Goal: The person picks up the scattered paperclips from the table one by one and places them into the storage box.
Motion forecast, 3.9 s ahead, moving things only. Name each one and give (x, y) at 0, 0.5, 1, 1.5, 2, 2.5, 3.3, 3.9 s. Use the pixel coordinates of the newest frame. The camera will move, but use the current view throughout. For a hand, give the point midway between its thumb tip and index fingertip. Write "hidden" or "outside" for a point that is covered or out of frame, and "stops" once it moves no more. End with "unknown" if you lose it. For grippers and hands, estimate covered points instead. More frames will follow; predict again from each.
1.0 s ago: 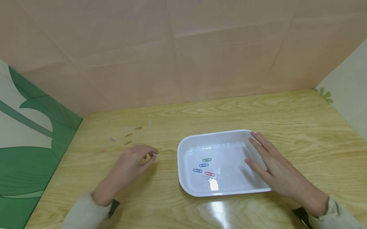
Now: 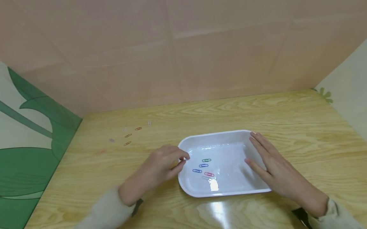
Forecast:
white paperclip: (185, 158) (198, 162) (207, 165) (214, 168) (216, 169) stops
left hand: (193, 161) (206, 165) (216, 167) (222, 169) (221, 169) (221, 171) (211, 162) (191, 157)

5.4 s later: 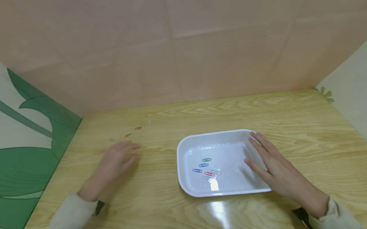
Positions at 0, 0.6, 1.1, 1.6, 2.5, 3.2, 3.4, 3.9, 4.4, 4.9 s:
pink paperclip: (103, 151) hidden hidden hidden hidden (105, 152) (105, 151) (111, 148) (124, 146) (137, 148)
left hand: (144, 151) (129, 151) (118, 150) (111, 152) (110, 154) (111, 156) (110, 155) (118, 150) (131, 149) (144, 151)

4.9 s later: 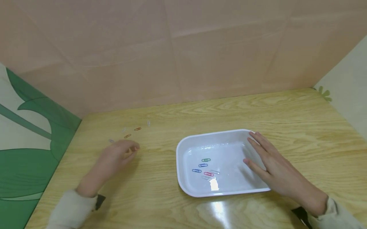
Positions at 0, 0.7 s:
pink paperclip: (137, 149) (159, 152)
left hand: (144, 152) (167, 155)

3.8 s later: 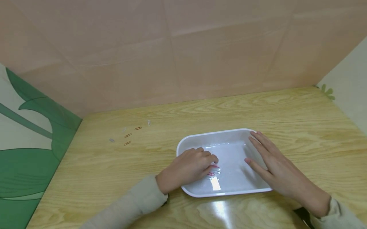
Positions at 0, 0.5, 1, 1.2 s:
left hand: (221, 166) (221, 165) (211, 156) (202, 152)

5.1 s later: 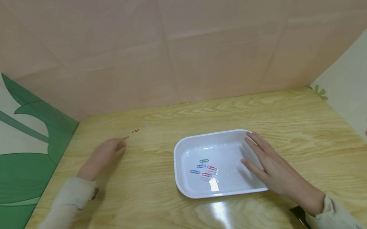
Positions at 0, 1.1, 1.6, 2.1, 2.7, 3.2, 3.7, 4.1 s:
red paperclip: hidden (123, 149) (129, 148) (136, 146) (147, 146) (162, 147) (175, 149) (184, 152)
left hand: (131, 148) (130, 153) (135, 150) (143, 148) (155, 148) (170, 149) (182, 152) (191, 154)

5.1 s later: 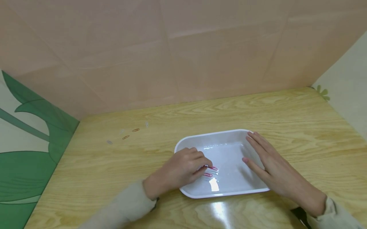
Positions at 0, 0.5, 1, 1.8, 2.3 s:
red paperclip: (208, 166) (216, 173) (217, 176) stops
left hand: (215, 168) (222, 173) (222, 177) (216, 169) (196, 158)

